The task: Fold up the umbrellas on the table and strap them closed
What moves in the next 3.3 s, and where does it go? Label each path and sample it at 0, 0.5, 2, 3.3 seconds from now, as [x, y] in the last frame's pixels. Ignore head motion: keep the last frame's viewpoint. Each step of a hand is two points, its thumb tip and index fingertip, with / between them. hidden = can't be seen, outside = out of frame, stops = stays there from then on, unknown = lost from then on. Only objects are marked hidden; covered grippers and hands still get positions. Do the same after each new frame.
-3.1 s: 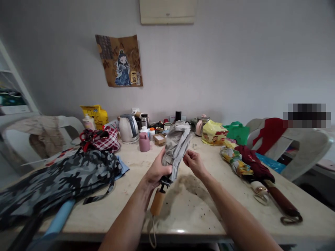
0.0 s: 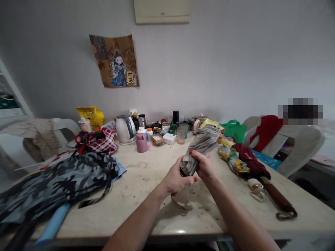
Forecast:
grey umbrella with wooden handle: [195, 155] [188, 157] [184, 161] [171, 151]
left hand: [196, 177]/[187, 154] [192, 174]/[188, 154] [182, 176]/[184, 177] [169, 161]/[163, 146]
right hand: [190, 152]/[194, 147] [185, 158]/[186, 152] unknown

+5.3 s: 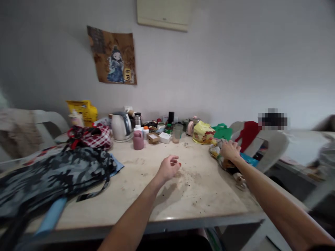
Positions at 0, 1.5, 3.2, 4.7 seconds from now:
camouflage umbrella: [60, 174] [121, 136] [167, 171] [161, 166]
left hand: [180, 164]/[180, 159] [66, 134]/[63, 114] [130, 129]/[130, 123] [150, 167]/[150, 166]

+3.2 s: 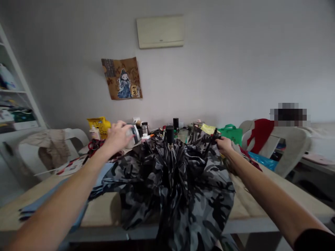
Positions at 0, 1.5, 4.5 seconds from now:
camouflage umbrella: [172, 174] [163, 169] [192, 130]
left hand: [134, 137]/[135, 132] [153, 170]/[153, 169] unknown
right hand: [211, 138]/[212, 137] [180, 158]/[179, 156] [178, 134]/[177, 130]

